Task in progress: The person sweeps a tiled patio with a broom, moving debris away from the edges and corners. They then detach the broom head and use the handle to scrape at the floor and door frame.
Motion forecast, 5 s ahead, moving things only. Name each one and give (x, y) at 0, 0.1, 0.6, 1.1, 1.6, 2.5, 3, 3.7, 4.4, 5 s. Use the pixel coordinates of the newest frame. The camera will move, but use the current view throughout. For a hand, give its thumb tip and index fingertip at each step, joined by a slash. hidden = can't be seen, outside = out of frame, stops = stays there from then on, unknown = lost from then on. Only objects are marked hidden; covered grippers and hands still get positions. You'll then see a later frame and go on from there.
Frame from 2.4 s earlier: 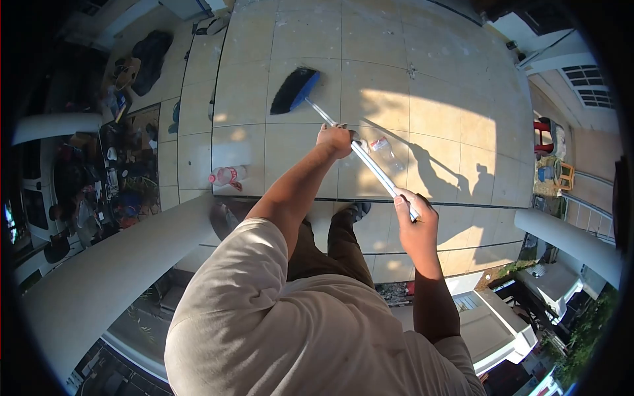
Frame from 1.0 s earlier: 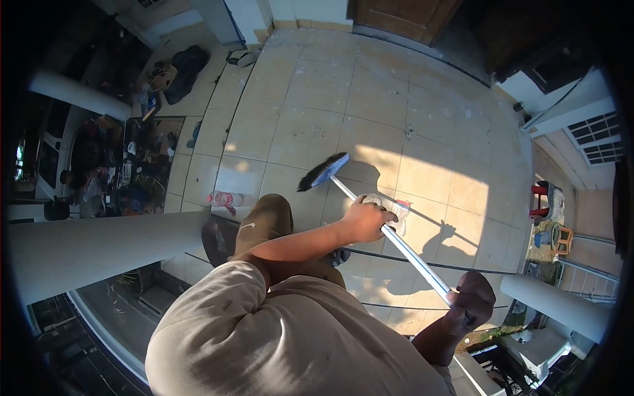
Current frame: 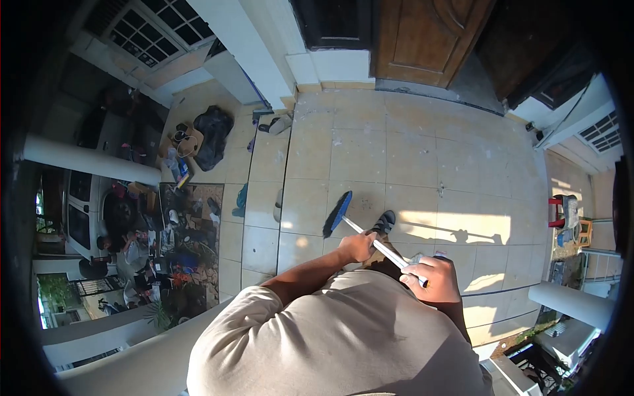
broom with blue head and silver handle: (359, 230) (361, 205) (325, 107) (292, 73) (309, 68) (300, 72) (315, 76) (327, 77) (370, 78) (370, 76)
left hand: (374, 248)/(374, 239) (374, 224)/(374, 216) (348, 134)/(348, 128) (310, 93)/(311, 91) (330, 87)/(332, 85) (315, 92)/(319, 93) (334, 91)/(339, 91) (348, 98)/(353, 98) (386, 107)/(389, 108) (377, 108)/(376, 109)
right hand: (402, 278)/(408, 272) (412, 249)/(414, 239) (408, 133)/(404, 120) (314, 67)/(316, 66) (341, 58)/(340, 57) (325, 70)/(326, 69) (353, 76)/(358, 77) (356, 76)/(363, 76) (416, 85)/(415, 85) (399, 73)/(399, 73)

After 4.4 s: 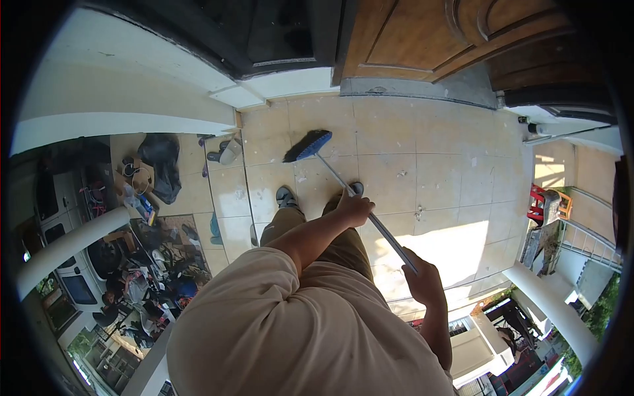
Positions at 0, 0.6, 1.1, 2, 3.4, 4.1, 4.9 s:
broom with blue head and silver handle: (341, 181) (340, 187) (276, 212) (239, 233) (268, 155) (289, 163) (301, 161)
left hand: (362, 213)/(366, 209) (350, 209)/(349, 206) (317, 235)/(319, 230) (285, 249)/(293, 244) (295, 194)/(298, 181) (294, 215)/(296, 207) (301, 210)/(304, 203)
right hand: (405, 268)/(405, 250) (386, 255)/(387, 243) (338, 311)/(333, 308) (266, 308)/(267, 292) (291, 228)/(301, 219) (285, 262)/(298, 254) (296, 271)/(309, 260)

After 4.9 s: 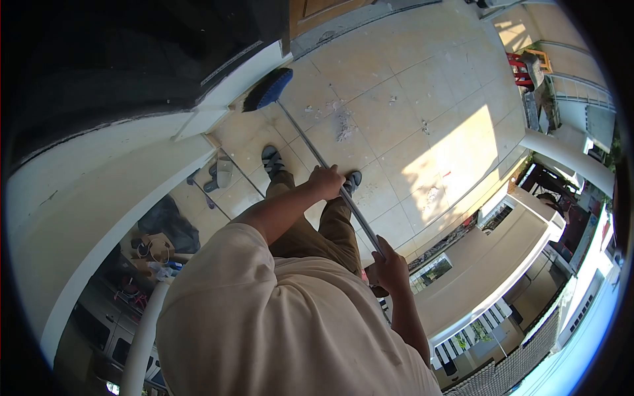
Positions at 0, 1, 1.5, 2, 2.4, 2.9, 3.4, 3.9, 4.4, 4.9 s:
broom with blue head and silver handle: (312, 148) (337, 143) (344, 134) (309, 141) (285, 147) (265, 151) (259, 180) (302, 211) (249, 198) (255, 186)
left hand: (338, 193)/(336, 183) (354, 187)/(355, 180) (358, 177)/(360, 170) (330, 184)/(329, 178) (311, 185)/(311, 178) (301, 190)/(301, 183) (302, 201)/(299, 193) (335, 221)/(331, 208) (275, 209)/(279, 199) (299, 224)/(302, 212)
right hand: (374, 254)/(379, 237) (385, 249)/(391, 234) (387, 236)/(394, 222) (356, 242)/(361, 226) (341, 244)/(345, 227) (328, 254)/(334, 235) (338, 259)/(340, 238) (374, 273)/(375, 258) (305, 272)/(311, 257) (324, 281)/(328, 260)

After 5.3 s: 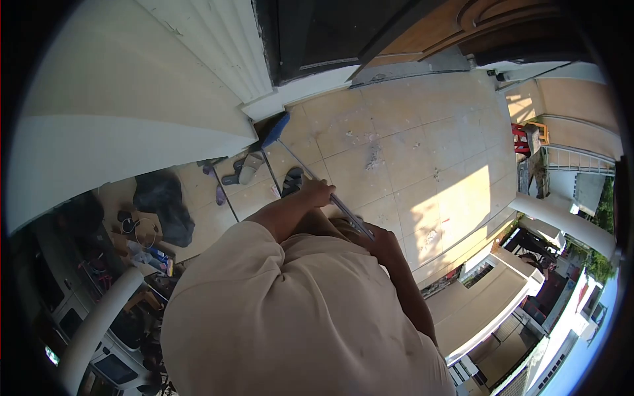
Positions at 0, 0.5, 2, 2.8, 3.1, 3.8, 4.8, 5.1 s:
broom with blue head and silver handle: (304, 167) (349, 197) (295, 166) (347, 145) (346, 155) (343, 157) (347, 136) (325, 134)
left hand: (334, 202)/(330, 194) (380, 213)/(379, 204) (328, 182)/(328, 174) (377, 165)/(373, 156) (381, 182)/(382, 174) (380, 192)/(379, 185) (375, 150)/(373, 143) (345, 147)/(345, 143)
right hand: (363, 238)/(366, 225) (437, 258)/(432, 245) (361, 210)/(354, 193) (430, 181)/(423, 167) (441, 203)/(434, 194) (434, 221)/(430, 206) (434, 159)/(426, 148) (402, 156)/(392, 148)

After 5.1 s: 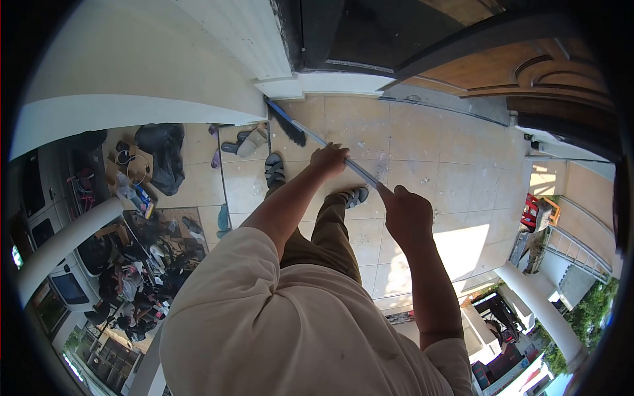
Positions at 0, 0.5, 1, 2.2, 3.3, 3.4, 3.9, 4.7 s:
broom with blue head and silver handle: (322, 142) (321, 154) (322, 171) (328, 183) (316, 188) (304, 180) (254, 166) (347, 155)
left hand: (343, 161)/(345, 156) (350, 179)/(352, 176) (357, 207)/(363, 196) (253, 198)/(249, 180) (280, 237)/(276, 228) (249, 226)/(246, 218) (165, 223)/(164, 218) (259, 185)/(253, 175)
right hand: (392, 198)/(386, 186) (394, 234)/(397, 217) (411, 261)/(415, 245) (384, 255)/(390, 259) (268, 211)/(270, 199) (278, 210)/(278, 201) (319, 216)/(325, 212) (364, 224)/(365, 219)

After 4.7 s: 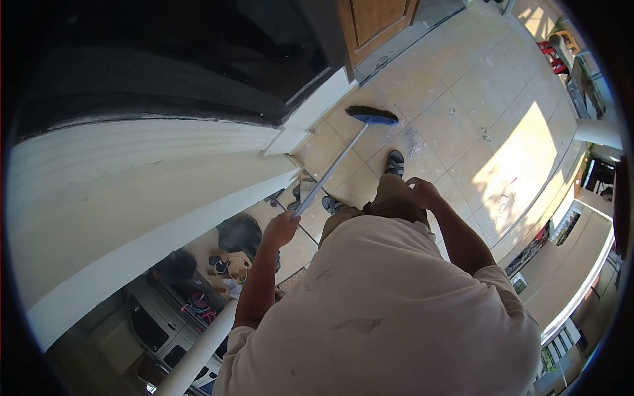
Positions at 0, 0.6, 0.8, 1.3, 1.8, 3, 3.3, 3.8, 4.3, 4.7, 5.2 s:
broom with blue head and silver handle: (344, 153) (429, 105) (415, 118) (418, 144) (367, 157) (445, 142) (423, 96) (433, 103) (418, 74) (423, 49) (437, 47)
left hand: (299, 217)/(294, 213) (397, 172)/(387, 153) (348, 198)/(339, 180) (365, 175)/(365, 154) (383, 193)/(387, 187) (457, 179)/(457, 181) (429, 125)/(430, 124) (442, 139)/(442, 139) (424, 110)/(425, 109) (444, 90)/(446, 93) (455, 84)/(458, 90)
right hand: (404, 190)/(406, 185) (441, 145)/(441, 147) (430, 161)/(429, 162) (429, 181)/(431, 185) (395, 231)/(399, 218) (487, 223)/(488, 212) (460, 162)/(458, 155) (474, 175)/(470, 170) (452, 135)/(454, 128) (492, 108)/(488, 103) (498, 111)/(495, 103)

